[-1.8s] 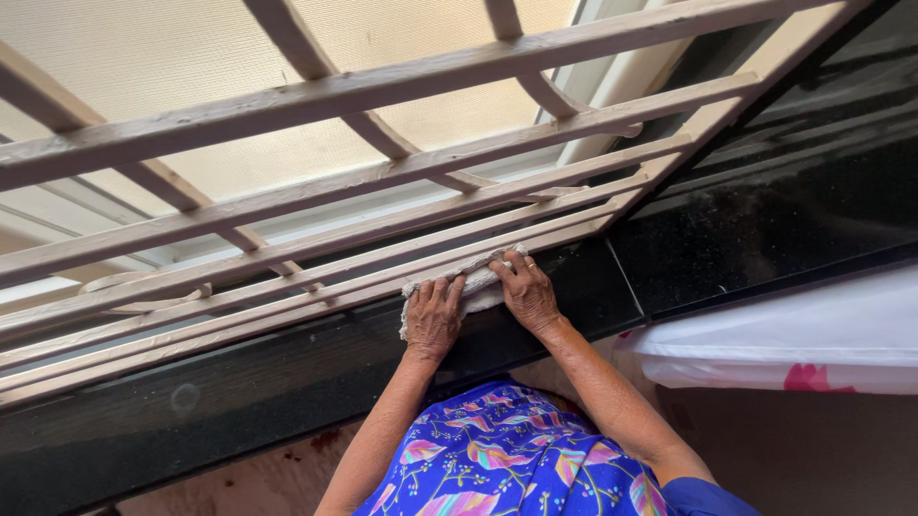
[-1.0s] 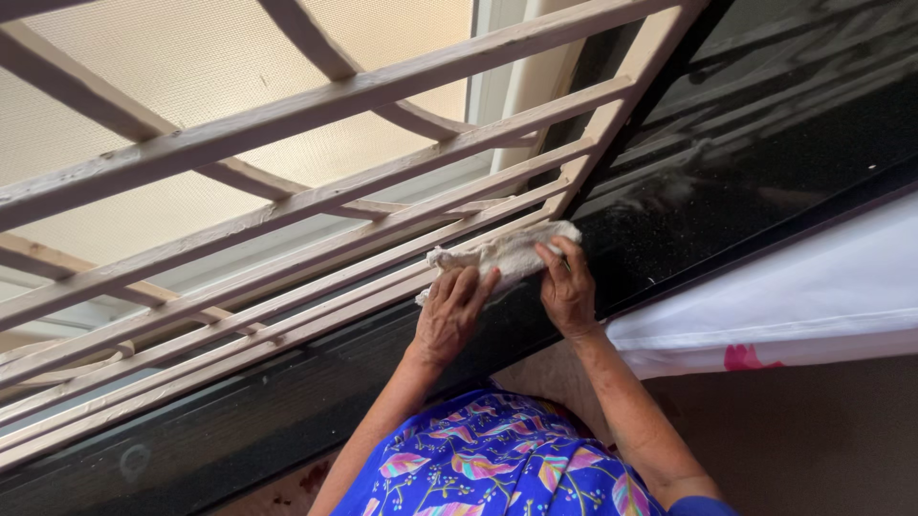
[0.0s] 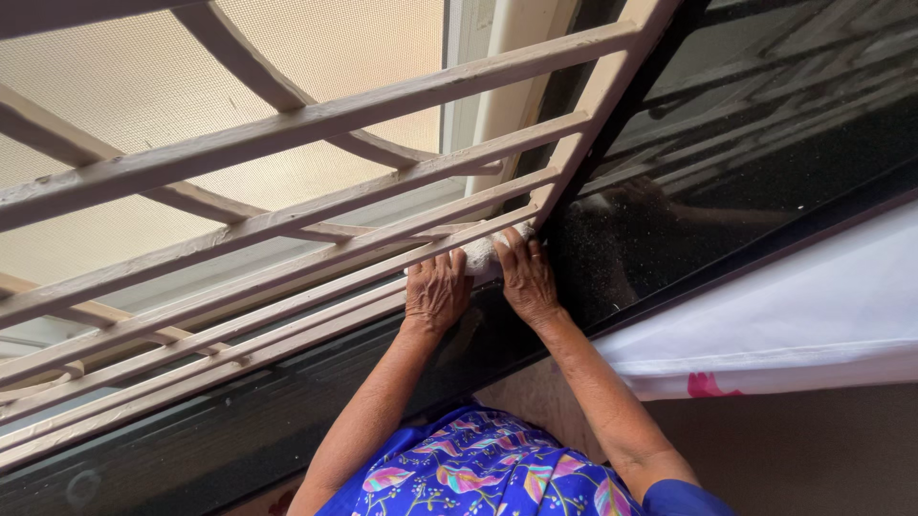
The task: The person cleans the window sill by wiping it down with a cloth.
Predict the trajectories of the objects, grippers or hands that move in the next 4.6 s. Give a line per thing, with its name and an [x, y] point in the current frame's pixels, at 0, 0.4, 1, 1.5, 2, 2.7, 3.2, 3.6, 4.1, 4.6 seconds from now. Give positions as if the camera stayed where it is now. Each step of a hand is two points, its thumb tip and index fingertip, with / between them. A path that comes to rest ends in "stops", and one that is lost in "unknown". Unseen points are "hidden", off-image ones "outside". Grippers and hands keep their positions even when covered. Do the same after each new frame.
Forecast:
white cleaning cloth: [479, 255] [477, 252] [473, 256] [455, 261] [431, 271] [401, 282] [382, 294] [356, 308] [337, 314] [316, 323]
left hand: [471, 276]/[455, 256] [467, 274]/[459, 244] [461, 274]/[457, 246] [442, 283]/[436, 255] [415, 289]/[409, 267] [383, 301]/[377, 279] [362, 314]/[360, 287] [341, 327]/[334, 299] [316, 333]/[312, 311] [294, 346]/[295, 323]
right hand: [511, 262]/[499, 240] [508, 264]/[493, 233] [496, 267]/[492, 229] [480, 277]/[475, 235] [453, 287]/[451, 246] [430, 298]/[425, 260] [413, 307]/[404, 269] [392, 313]/[381, 277] [372, 321]/[361, 287] [354, 330]/[339, 296]

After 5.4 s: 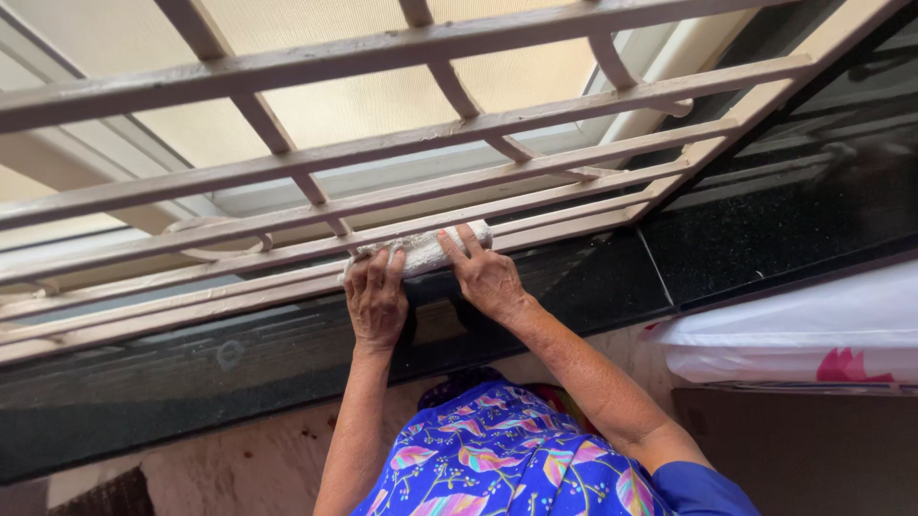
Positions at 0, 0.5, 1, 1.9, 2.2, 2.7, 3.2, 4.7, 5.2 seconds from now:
white cleaning cloth: [422, 252] [423, 251] [405, 260] [360, 267] [349, 270] [325, 274] [283, 284] [254, 284] [255, 295]
left hand: [391, 272]/[398, 253] [399, 261]/[407, 241] [385, 276]/[390, 263] [361, 278]/[341, 253] [352, 286]/[334, 256] [327, 288]/[304, 261] [295, 303]/[260, 266] [222, 281]/[181, 290] [298, 298]/[269, 267]
right hand: [456, 264]/[442, 233] [464, 246]/[443, 229] [442, 252]/[419, 240] [396, 268]/[374, 252] [384, 271]/[364, 255] [364, 283]/[345, 262] [326, 288]/[302, 267] [303, 301]/[274, 269] [315, 293]/[277, 268]

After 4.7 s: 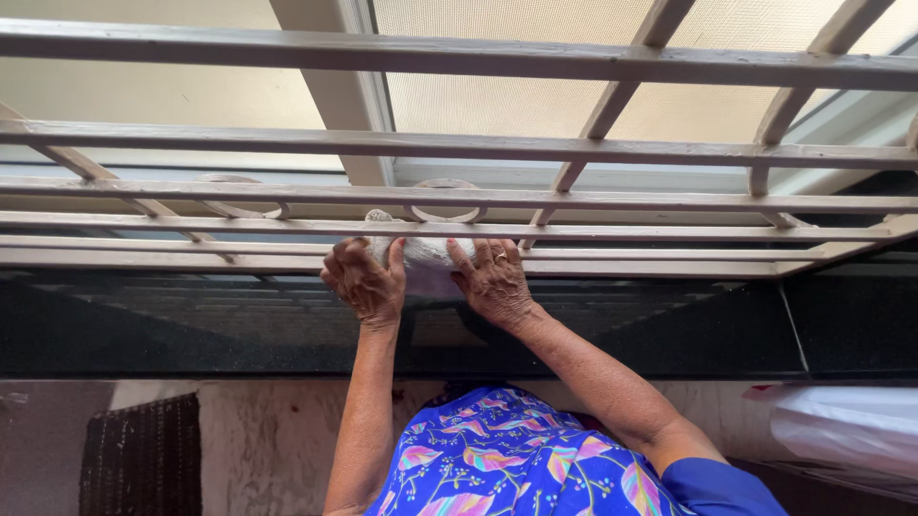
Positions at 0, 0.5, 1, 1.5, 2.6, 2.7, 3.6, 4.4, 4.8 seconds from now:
white cleaning cloth: [425, 251] [424, 261] [406, 255] [375, 254] [266, 250] [257, 253] [241, 251] [240, 253] [196, 259]
left hand: [399, 241]/[367, 241] [457, 273]/[446, 238] [422, 264]/[416, 238] [393, 264]/[378, 240] [280, 274]/[265, 233] [267, 271]/[256, 234] [230, 262]/[226, 248] [209, 263]/[211, 251] [171, 272]/[163, 257]
right hand: [455, 277]/[449, 241] [472, 272]/[452, 241] [449, 265]/[429, 233] [417, 267]/[399, 238] [316, 269]/[281, 240] [309, 272]/[272, 240] [288, 257]/[243, 242] [290, 263]/[252, 240] [250, 273]/[221, 256]

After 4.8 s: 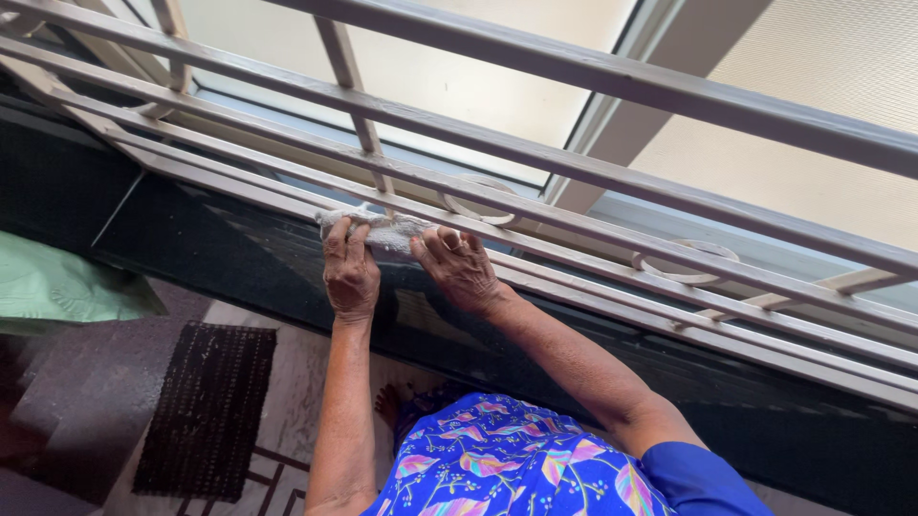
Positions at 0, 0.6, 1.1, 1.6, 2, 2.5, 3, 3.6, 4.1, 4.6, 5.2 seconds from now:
white cleaning cloth: [392, 235] [338, 209] [312, 199] [284, 191] [267, 185] [267, 185] [267, 183] [274, 193] [251, 188] [237, 175] [183, 154]
left hand: [363, 240]/[364, 225] [342, 226]/[319, 191] [313, 218]/[293, 182] [283, 209]/[262, 170] [269, 202]/[246, 162] [269, 208]/[247, 162] [265, 210]/[250, 162] [259, 192]/[262, 185] [201, 191]/[154, 188] [246, 172]/[216, 152] [193, 155]/[159, 131]
right hand: [433, 261]/[417, 239] [364, 246]/[349, 215] [336, 232]/[320, 203] [312, 224]/[292, 193] [308, 220]/[280, 188] [303, 212]/[280, 189] [306, 212]/[282, 188] [314, 216]/[286, 188] [311, 207]/[276, 179] [288, 208]/[257, 172] [232, 187]/[198, 152]

